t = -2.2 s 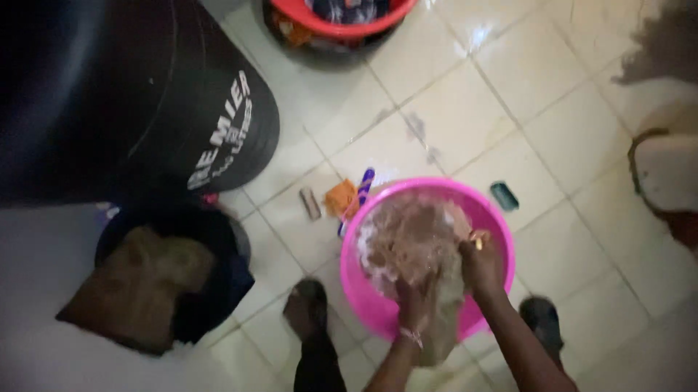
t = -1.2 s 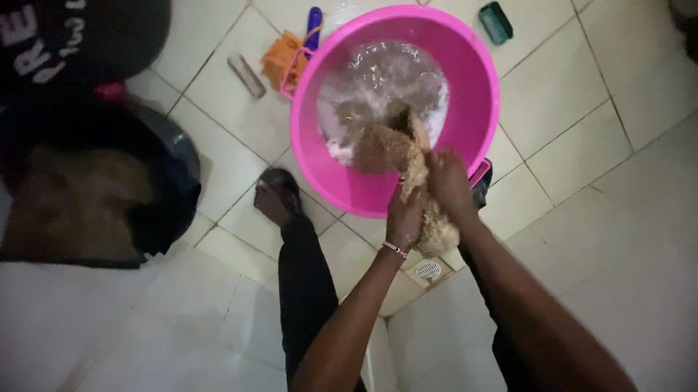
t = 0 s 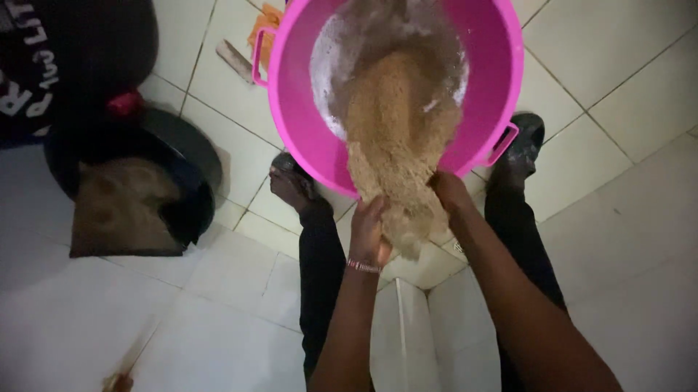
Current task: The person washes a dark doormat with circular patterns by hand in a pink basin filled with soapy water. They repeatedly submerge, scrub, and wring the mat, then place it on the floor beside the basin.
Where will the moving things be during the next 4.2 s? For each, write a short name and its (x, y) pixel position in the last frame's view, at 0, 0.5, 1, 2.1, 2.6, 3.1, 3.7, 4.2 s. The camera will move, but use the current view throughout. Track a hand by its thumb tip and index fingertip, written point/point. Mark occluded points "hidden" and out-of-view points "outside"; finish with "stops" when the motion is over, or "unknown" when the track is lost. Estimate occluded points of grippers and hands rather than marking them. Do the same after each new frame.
tan shaggy mat: (399, 147) (405, 161) (346, 154) (376, 180) (368, 161) (382, 165) (359, 168) (331, 169)
yellow soap bar: hidden hidden (382, 236) (365, 165) (378, 147) (392, 129) (356, 183) (322, 202)
left hand: (382, 195)/(387, 186) (381, 224)/(397, 214) (369, 192)/(381, 186) (395, 170)/(408, 185) (365, 151)/(388, 152) (371, 155)/(382, 144) (351, 151)/(376, 142) (377, 150)/(396, 140)
right hand: (434, 170)/(429, 178) (445, 222)/(425, 215) (366, 218)/(377, 217) (351, 174)/(367, 161) (358, 137)/(370, 119) (396, 149)/(400, 135) (329, 172)/(345, 151) (305, 171)/(300, 153)

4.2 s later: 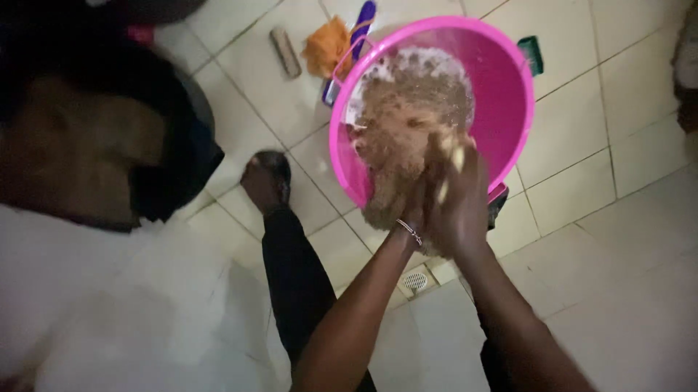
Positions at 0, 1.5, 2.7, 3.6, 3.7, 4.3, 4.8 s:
tan shaggy mat: (412, 163) (422, 137) (433, 192) (458, 192) (462, 188) (457, 156) (465, 197)
yellow soap bar: (443, 192) hidden hidden hidden (493, 139) (481, 179) (492, 243)
left hand: (444, 163)/(452, 161) (417, 194)/(417, 191) (416, 170)/(434, 174) (458, 173)/(462, 173) (467, 167)/(470, 163) (463, 165)/(466, 171) (470, 170)/(474, 168)
right hand: (439, 156)/(441, 137) (423, 177)/(448, 166) (440, 166)/(441, 158) (471, 142)/(476, 139) (480, 139)/(484, 131) (460, 181)/(472, 166) (481, 225)/(490, 209)

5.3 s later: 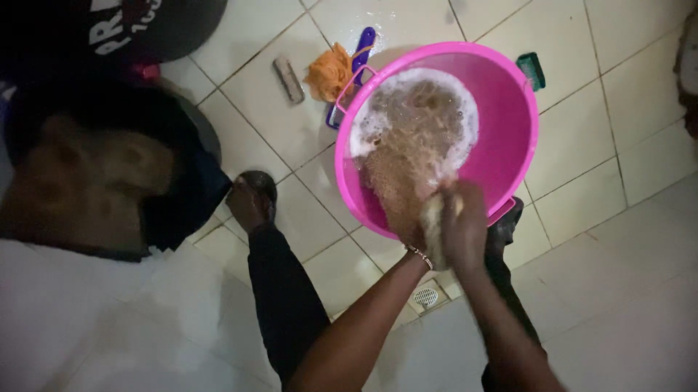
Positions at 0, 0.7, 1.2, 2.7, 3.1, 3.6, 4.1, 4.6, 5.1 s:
tan shaggy mat: (412, 196) (439, 191) (438, 174) (447, 190) (441, 169) (472, 210) (433, 195) (498, 216) (555, 242)
yellow soap bar: (458, 205) hidden hidden (453, 196) (468, 174) (503, 155) (552, 203) (629, 277) (593, 308)
left hand: (444, 207)/(459, 205) (467, 211)/(469, 203) (449, 203)/(450, 201) (430, 207)/(444, 188) (447, 183)/(455, 182) (467, 170)/(469, 159) (461, 175)/(461, 168) (486, 193)/(478, 177) (522, 286)/(493, 251)
right hand: (447, 182)/(450, 185) (476, 217)/(470, 205) (454, 205)/(458, 206) (446, 194)/(461, 174) (455, 165)/(471, 160) (477, 152)/(497, 139) (468, 156)/(482, 151) (618, 264)/(590, 249) (598, 290)/(575, 264)

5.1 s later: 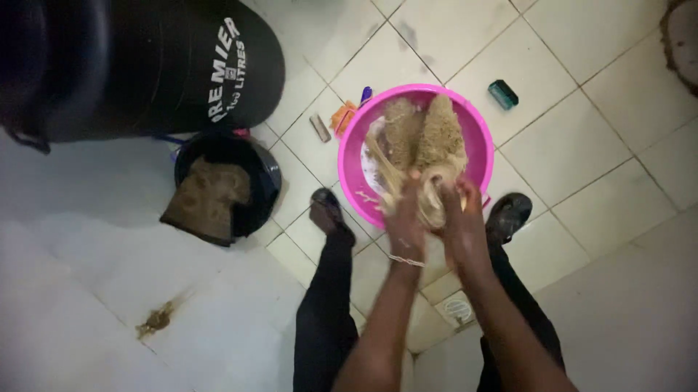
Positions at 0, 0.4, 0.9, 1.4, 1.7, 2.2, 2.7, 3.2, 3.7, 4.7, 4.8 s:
tan shaggy mat: (428, 158) (428, 144) (425, 197) (432, 142) (421, 153) (444, 151) (424, 136) (415, 176) (391, 153) (401, 166) (399, 160)
yellow soap bar: (462, 201) (428, 198) (443, 165) (439, 163) (433, 174) (422, 193) hidden hidden hidden hidden (404, 141)
left hand: (409, 192)/(399, 177) (422, 165)/(425, 167) (418, 175)/(424, 180) (421, 162)/(426, 169) (412, 158)/(420, 161) (416, 151)/(424, 153) (426, 137)/(432, 138) (414, 179)/(423, 182) (389, 176)/(405, 178) (388, 164)/(400, 162) (386, 162)/(399, 161)
right hand: (448, 181)/(454, 175) (420, 194)/(429, 185) (427, 160)/(433, 154) (417, 161)/(442, 155) (422, 160)/(435, 152) (407, 182)/(427, 173) (426, 135)/(449, 124) (417, 192)/(428, 191) (392, 168)/(402, 162) (388, 142)/(400, 135) (392, 148)/(407, 135)

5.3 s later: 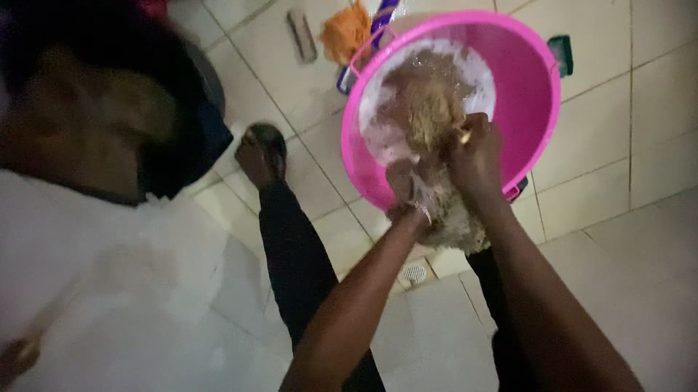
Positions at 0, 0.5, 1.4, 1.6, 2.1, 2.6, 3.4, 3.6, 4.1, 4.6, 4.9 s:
tan shaggy mat: (434, 152) (445, 147) (423, 146) (431, 148) (416, 153) (424, 144) (428, 159) (422, 184) (427, 184) (442, 207) (460, 217)
yellow soap bar: (465, 137) (469, 141) (461, 186) (459, 182) (477, 156) (493, 133) hidden hidden hidden (485, 164) (496, 205)
left hand: (436, 145)/(445, 146) (445, 136)/(450, 141) (445, 156)/(447, 152) (443, 160)/(445, 150) (449, 167)/(446, 161) (459, 177)/(457, 148) (424, 172)/(432, 170) (420, 175)/(430, 173) (420, 184)/(428, 189) (440, 199)/(441, 193) (462, 188)/(455, 180)
right hand: (442, 148)/(462, 139) (451, 135)/(475, 118) (460, 108)/(465, 102) (479, 137)/(472, 127) (441, 143)/(443, 138) (481, 134)/(483, 127) (432, 188)/(445, 171) (437, 163)/(440, 152) (428, 208)/(448, 193) (471, 158)/(478, 150) (485, 199)/(495, 185)

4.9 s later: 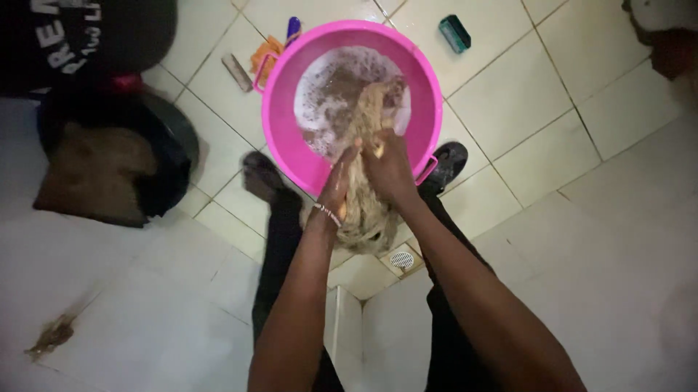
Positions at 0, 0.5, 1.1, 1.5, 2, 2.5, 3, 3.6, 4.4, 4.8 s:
tan shaggy mat: (362, 169) (360, 120) (351, 167) (343, 128) (343, 135) (329, 140) (346, 136) (352, 140) (355, 148) (372, 138)
yellow soap bar: (378, 149) (374, 142) (368, 133) (384, 150) (351, 181) (348, 164) (351, 167) hidden hidden hidden
left hand: (355, 144)/(363, 143) (350, 126)/(363, 134) (363, 157)/(364, 132) (356, 164)/(358, 166) (344, 162)/(360, 167) (339, 159)/(362, 159) (356, 146)/(372, 145) (357, 150)/(375, 154) (360, 141)/(376, 141) (377, 128)/(388, 136)
right hand: (362, 145)/(377, 134) (354, 135)/(374, 118) (360, 121)/(363, 125) (367, 141)/(376, 143) (338, 172)/(347, 170) (333, 162)/(344, 144) (335, 166)/(344, 147) (357, 114)/(356, 110) (341, 150)/(343, 134) (344, 110)/(342, 85)

